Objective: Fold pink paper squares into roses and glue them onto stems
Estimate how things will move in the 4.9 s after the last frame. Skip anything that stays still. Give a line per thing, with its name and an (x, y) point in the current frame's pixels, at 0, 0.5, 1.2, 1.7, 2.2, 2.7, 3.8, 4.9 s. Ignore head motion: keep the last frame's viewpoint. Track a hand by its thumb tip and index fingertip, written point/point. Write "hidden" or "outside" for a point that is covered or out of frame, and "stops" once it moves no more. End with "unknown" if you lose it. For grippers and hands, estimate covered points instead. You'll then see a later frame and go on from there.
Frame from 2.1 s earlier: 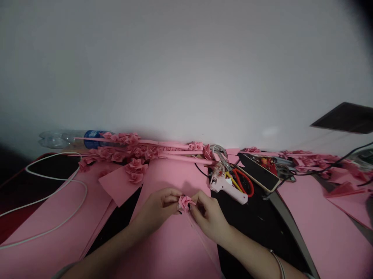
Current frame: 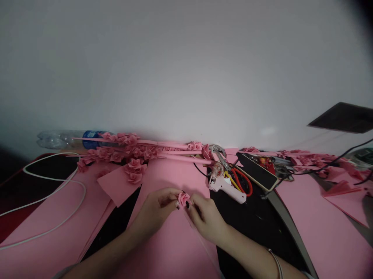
right hand: (190, 206)/(192, 212) (189, 206)/(191, 214) (193, 198)/(189, 200) (191, 201)/(187, 200) (190, 201)/(183, 201) (189, 202)/(183, 204) (186, 202)/(187, 206) (185, 206)/(195, 207)

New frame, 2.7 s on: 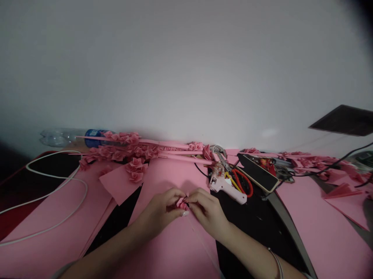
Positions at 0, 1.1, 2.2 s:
right hand: (190, 202)/(183, 203) (187, 201)/(188, 205) (186, 205)/(196, 207)

